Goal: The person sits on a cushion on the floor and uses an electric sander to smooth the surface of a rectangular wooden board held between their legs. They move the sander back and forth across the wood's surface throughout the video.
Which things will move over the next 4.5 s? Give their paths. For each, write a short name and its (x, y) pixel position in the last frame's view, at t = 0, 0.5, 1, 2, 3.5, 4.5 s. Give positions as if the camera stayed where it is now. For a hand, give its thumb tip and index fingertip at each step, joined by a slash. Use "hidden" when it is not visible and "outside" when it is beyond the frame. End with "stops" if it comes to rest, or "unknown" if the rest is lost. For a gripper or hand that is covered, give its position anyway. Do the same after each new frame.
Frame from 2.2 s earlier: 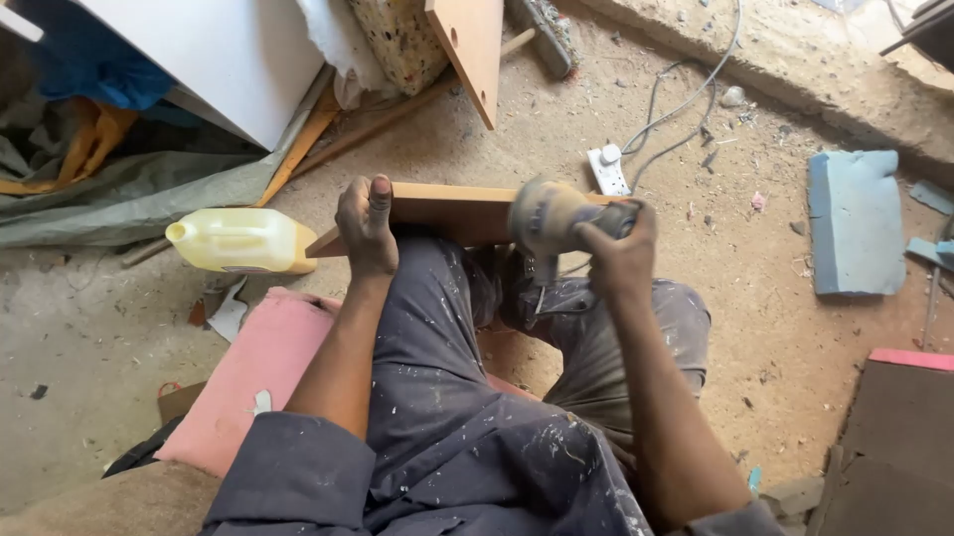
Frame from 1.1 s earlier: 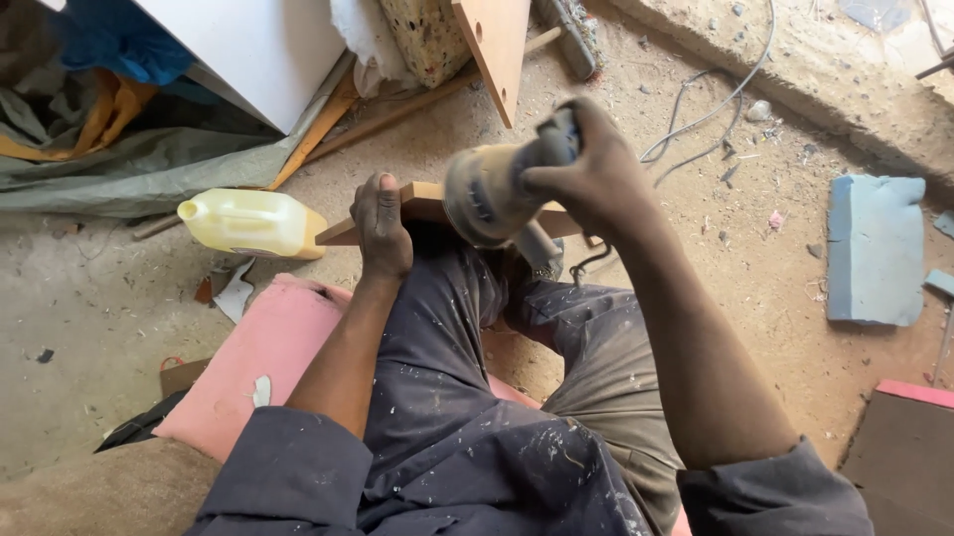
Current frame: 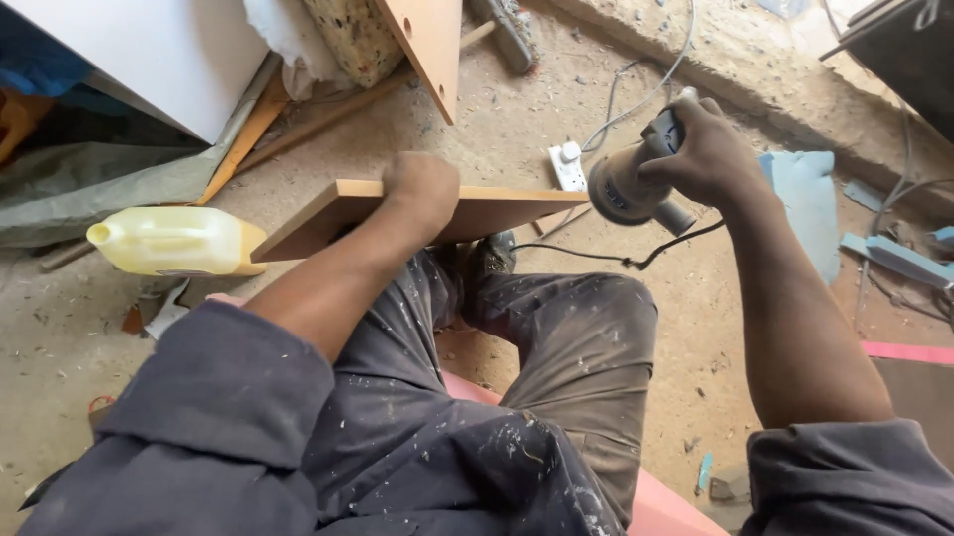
electric orbital sander: (638, 179) (719, 187) (648, 210) (534, 184) (650, 221) (594, 207)
rectangular wooden board: (455, 216) (473, 204) (476, 234) (481, 219) (487, 225) (475, 222)
left hand: (426, 191)/(430, 202) (415, 184)/(422, 200) (440, 209)/(437, 202) (460, 207)/(448, 198) (488, 216)/(464, 200) (471, 205)/(458, 194)
right hand: (642, 172)/(665, 130) (732, 201)/(786, 142) (653, 229)/(688, 171) (529, 202)/(556, 148) (659, 214)/(682, 173) (599, 206)/(628, 159)

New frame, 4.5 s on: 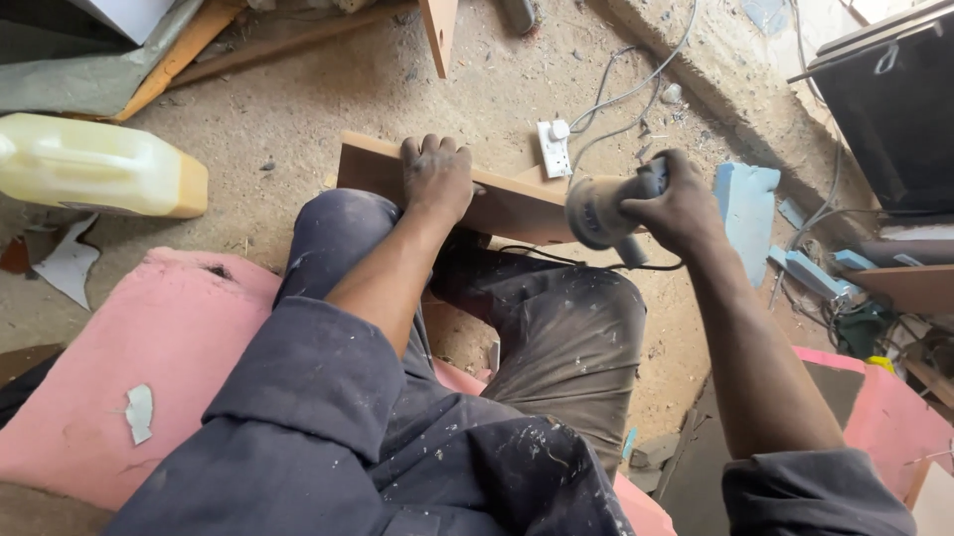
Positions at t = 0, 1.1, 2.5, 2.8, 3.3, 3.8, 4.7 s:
electric orbital sander: (611, 208) (620, 212) (666, 203) (565, 163) (596, 177) (653, 213) (641, 208)
rectangular wooden board: (477, 201) (476, 197) (487, 182) (481, 180) (478, 184) (477, 194) (477, 200)
left hand: (475, 182)/(462, 168) (460, 169)/(458, 164) (509, 123)/(463, 136) (490, 99)/(457, 125) (476, 148)/(453, 144) (483, 179)/(452, 155) (470, 184)/(442, 157)
right hand: (620, 209)/(653, 164) (626, 213)/(658, 172) (668, 218)/(715, 191) (555, 196)/(599, 139) (589, 213)/(628, 164) (661, 212)/(698, 173) (635, 205)/(674, 166)

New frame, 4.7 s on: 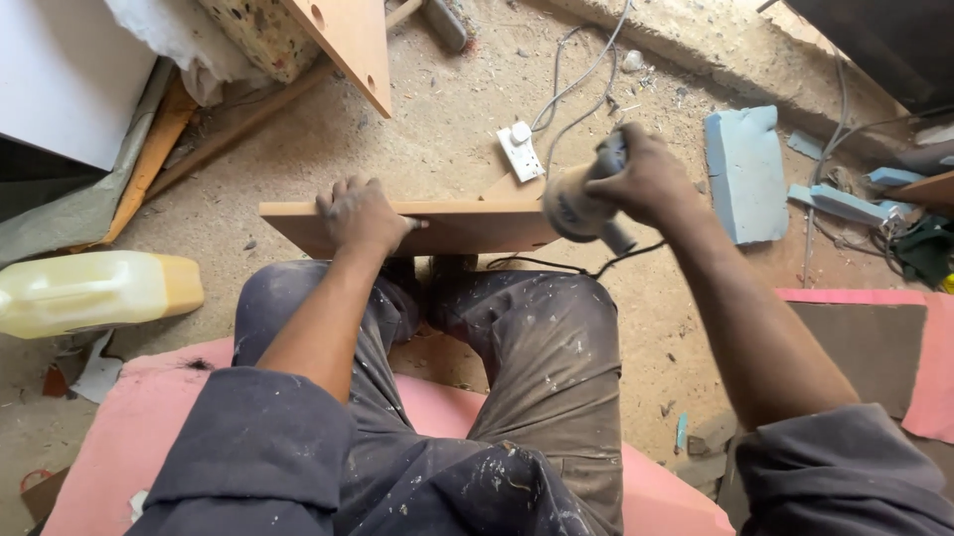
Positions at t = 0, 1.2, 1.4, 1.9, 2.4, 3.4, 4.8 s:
electric orbital sander: (586, 197) (615, 210) (630, 214) (542, 207) (641, 228) (640, 261) (607, 270)
rectangular wooden board: (425, 229) (430, 237) (432, 235) (429, 236) (437, 237) (447, 243) (417, 263)
left hand: (412, 217)/(380, 198) (402, 221)/(380, 203) (401, 215)/(383, 202) (397, 217)/(383, 203) (399, 216)/(390, 203) (425, 233)/(411, 232) (453, 272)/(421, 265)
right hand: (575, 197)/(610, 145) (621, 193)/(637, 155) (629, 209)/(661, 162) (530, 220)/(560, 156) (641, 228)/(679, 181) (638, 269)/(674, 226) (603, 288)/(641, 246)

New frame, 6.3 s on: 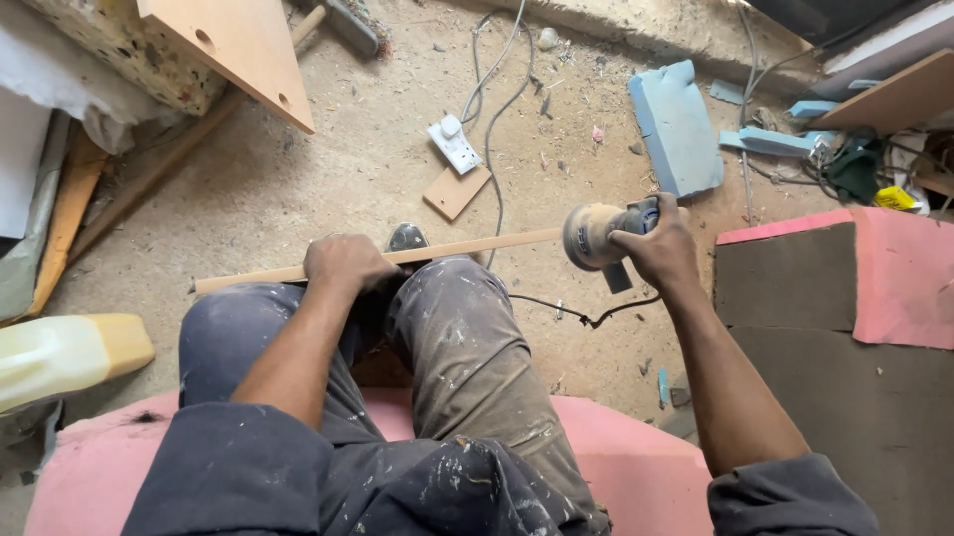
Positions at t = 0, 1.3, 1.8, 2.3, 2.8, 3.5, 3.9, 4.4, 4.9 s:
electric orbital sander: (608, 234) (525, 235) (573, 229) (612, 222) (458, 175) (559, 184) (471, 197) (562, 185) (456, 179)
rectangular wooden board: (391, 259) (378, 252) (378, 250) (380, 249) (357, 224) (385, 242) (365, 258) (382, 245) (367, 215)
left hand: (398, 270)/(365, 270) (408, 253)/(366, 261) (399, 260)/(361, 262) (382, 260)/(357, 262) (361, 206)/(363, 209) (380, 242)/(380, 244) (386, 245)/(372, 211) (376, 239)/(369, 228) (347, 196)/(350, 199)
right hand: (607, 240)/(640, 208) (521, 250)/(550, 202) (569, 240)/(600, 202) (614, 236)/(652, 203) (455, 210)/(481, 158) (568, 170)/(584, 136) (463, 173)/(469, 140) (564, 181)/(587, 139) (449, 214)/(484, 165)

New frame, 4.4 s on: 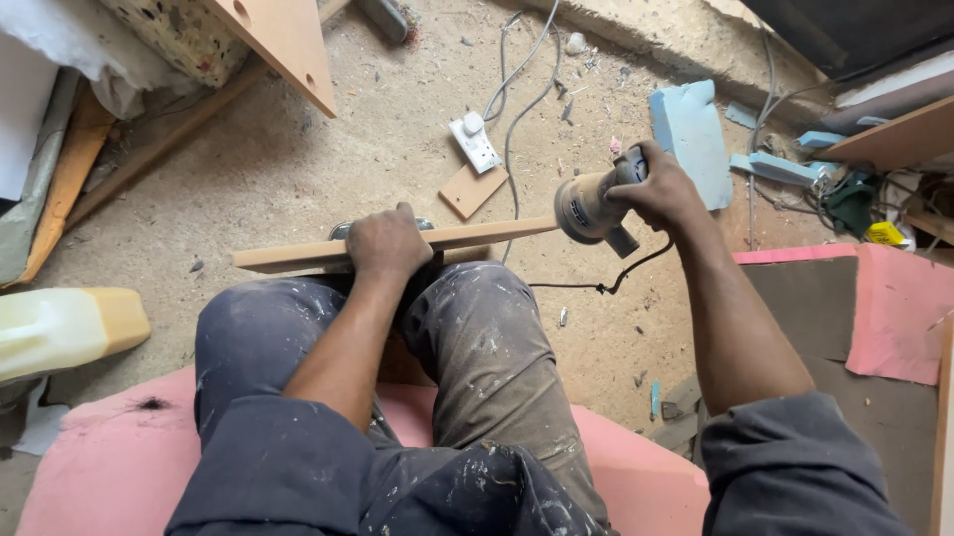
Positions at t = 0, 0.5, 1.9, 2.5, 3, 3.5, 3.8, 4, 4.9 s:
electric orbital sander: (599, 203) (499, 189) (515, 190) (538, 183) (418, 222) (466, 224) (380, 252) (321, 253) (346, 215)
rectangular wooden board: (410, 246) (397, 214) (381, 226) (384, 227) (374, 236) (384, 253) (342, 249) (317, 241) (328, 239)
left hand: (406, 239)/(397, 227) (380, 193)/(380, 196) (374, 183)/(376, 177) (371, 187)/(377, 188) (340, 171)/(356, 150) (278, 212)/(260, 224) (215, 209)/(238, 217) (212, 207)/(236, 206) (217, 207)/(239, 199)
right hand: (603, 199)/(628, 159) (490, 224)/(528, 177) (511, 201)/(536, 144) (538, 189)/(559, 132) (405, 238)/(418, 165) (462, 238)/(485, 177) (377, 269)/(394, 197) (313, 274)/(333, 195) (340, 220)/(355, 150)

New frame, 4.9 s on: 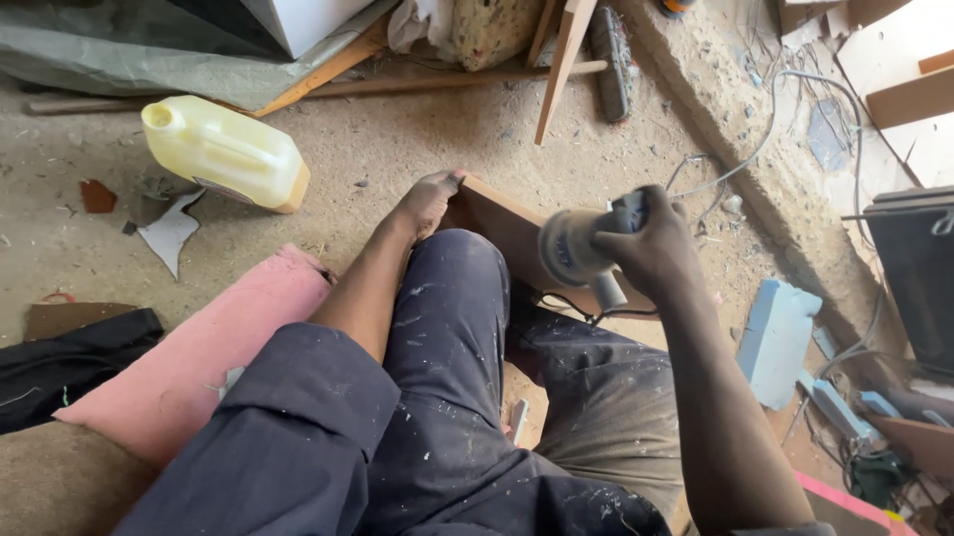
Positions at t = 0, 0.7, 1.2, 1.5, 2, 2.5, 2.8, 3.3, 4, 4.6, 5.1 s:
electric orbital sander: (589, 241) (560, 224) (718, 301) (781, 367) (783, 441) (873, 490) (912, 480) (891, 436) (766, 394) (703, 363) (721, 377)
rectangular wooden board: (522, 241) (529, 260) (551, 246) (570, 262) (579, 254) (673, 282) (625, 298) (625, 305) (604, 302) (580, 295) (591, 304)
left hand: (468, 167)/(479, 170) (506, 183)/(496, 188) (491, 168)/(499, 171) (588, 268)/(589, 256) (654, 281)/(654, 277) (607, 256)/(611, 243) (535, 232)/(569, 229) (550, 236)/(530, 235) (563, 239)/(565, 248) (564, 248)/(560, 257) (570, 254)/(565, 263)
right hand: (590, 244)/(629, 201) (554, 223)/(593, 180) (723, 299)/(755, 275) (791, 359)/(825, 352) (797, 449)/(819, 432) (895, 507)/(931, 487) (928, 512)/outside (915, 463)/outside (777, 410)/(836, 358) (696, 380)/(774, 320) (720, 395)/(810, 344)

